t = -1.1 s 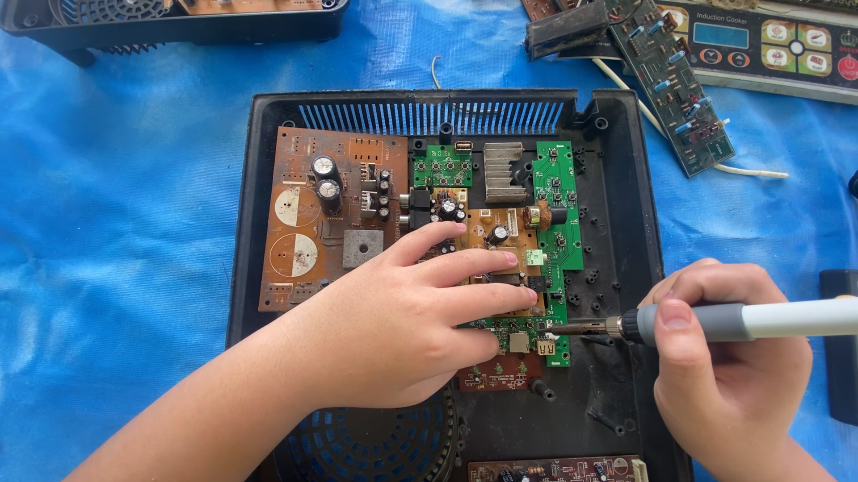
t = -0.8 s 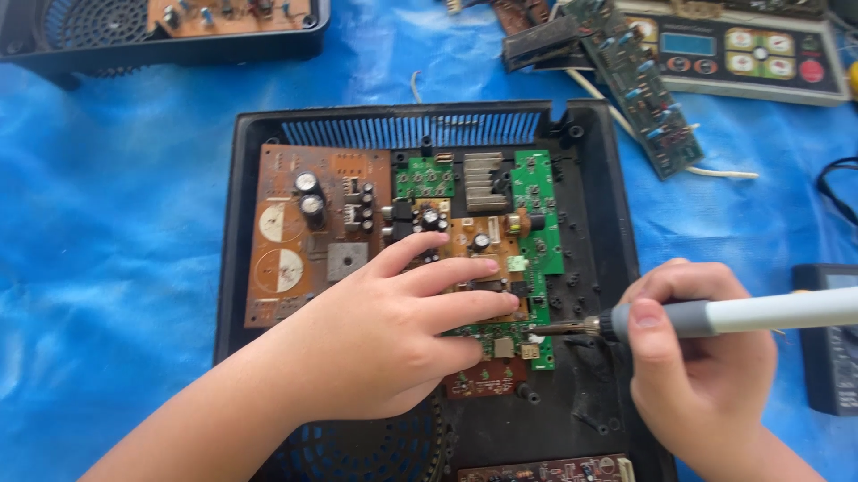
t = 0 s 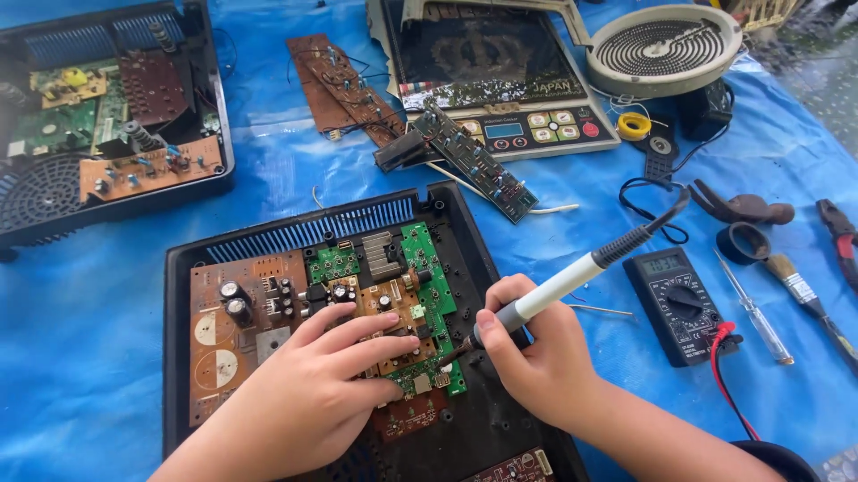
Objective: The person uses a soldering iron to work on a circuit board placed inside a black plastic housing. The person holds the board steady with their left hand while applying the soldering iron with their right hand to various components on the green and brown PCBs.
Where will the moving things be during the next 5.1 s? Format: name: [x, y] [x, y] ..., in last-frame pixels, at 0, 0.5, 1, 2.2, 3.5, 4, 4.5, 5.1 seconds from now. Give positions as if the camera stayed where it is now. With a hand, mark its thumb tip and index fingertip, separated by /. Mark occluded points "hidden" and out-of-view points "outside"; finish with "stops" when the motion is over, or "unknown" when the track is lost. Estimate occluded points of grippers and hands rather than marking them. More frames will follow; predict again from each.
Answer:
white and grey soldering iron: [544, 295] [536, 278] [583, 269] [703, 319] [706, 315] stops
left hand: [374, 394]/[391, 407] [380, 368]/[399, 384] [411, 340]/[428, 361] [434, 368]/[439, 384] [430, 369]/[434, 384] stops
right hand: [483, 313]/[490, 327] [481, 300]/[489, 315] [520, 285]/[526, 302] [617, 310]/[612, 320] stops

